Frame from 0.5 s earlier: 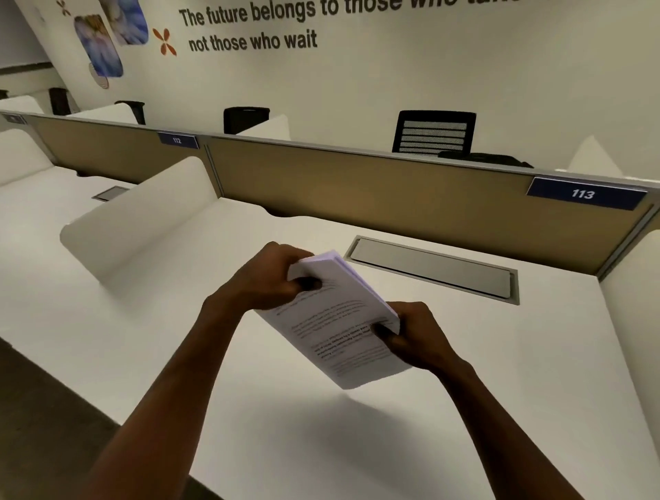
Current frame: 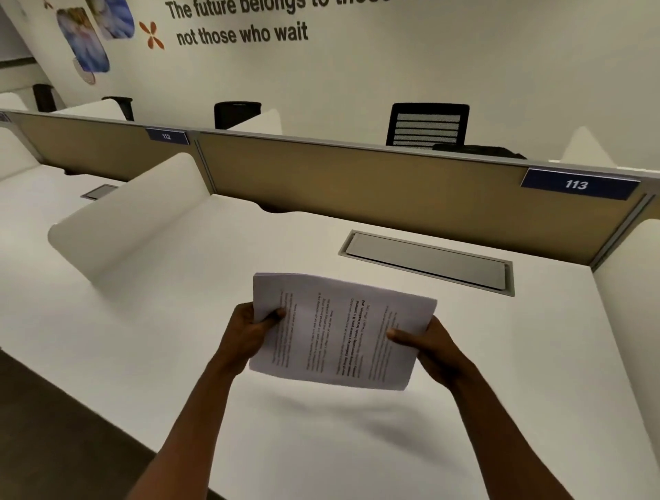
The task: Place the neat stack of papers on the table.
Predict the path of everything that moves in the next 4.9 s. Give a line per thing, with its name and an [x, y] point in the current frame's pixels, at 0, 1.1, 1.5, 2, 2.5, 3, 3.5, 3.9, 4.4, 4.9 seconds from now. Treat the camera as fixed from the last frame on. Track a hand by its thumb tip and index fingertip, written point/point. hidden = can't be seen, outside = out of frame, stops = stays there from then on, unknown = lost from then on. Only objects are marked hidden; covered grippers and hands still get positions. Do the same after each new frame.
stack of printed white papers: [340, 332] [338, 339] [338, 336] [349, 321] [324, 312] [333, 335] [333, 336] [337, 331] [341, 301] [330, 313]
left hand: [284, 309]/[287, 313] [288, 346]/[288, 337] [290, 344]/[290, 336] [323, 312]/[325, 283] [293, 305]/[297, 300] [305, 333]/[307, 332] [316, 346]/[310, 333] [320, 346]/[315, 338] [303, 274]/[265, 208] [290, 282]/[289, 277]
right hand: [387, 334]/[386, 312] [378, 354]/[386, 333] [380, 353]/[388, 335] [385, 308]/[384, 308] [364, 337]/[366, 295] [352, 342]/[356, 329] [352, 358]/[360, 338] [361, 353]/[366, 339] [370, 328]/[366, 310] [378, 329]/[375, 311]

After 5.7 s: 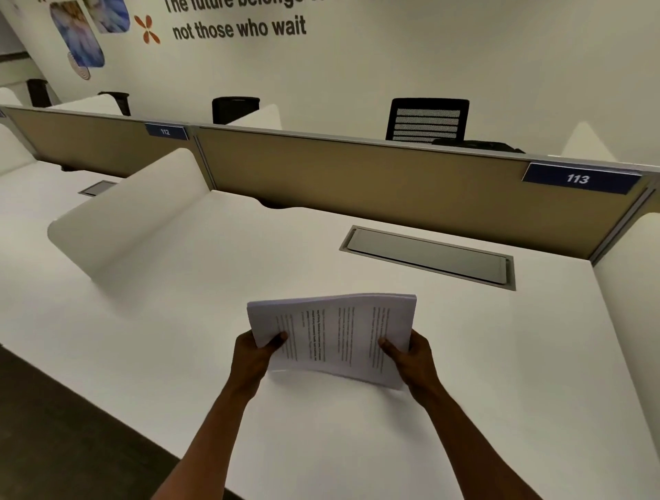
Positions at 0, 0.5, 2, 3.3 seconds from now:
stack of printed white papers: [332, 336] [331, 328] [302, 313] [210, 252]
left hand: [286, 335]/[282, 329] [287, 337]/[281, 327] [270, 340]/[260, 337] [187, 234]/[181, 230]
right hand: [380, 339]/[384, 327] [379, 339]/[386, 321] [313, 333]/[323, 310] [226, 255]/[239, 238]

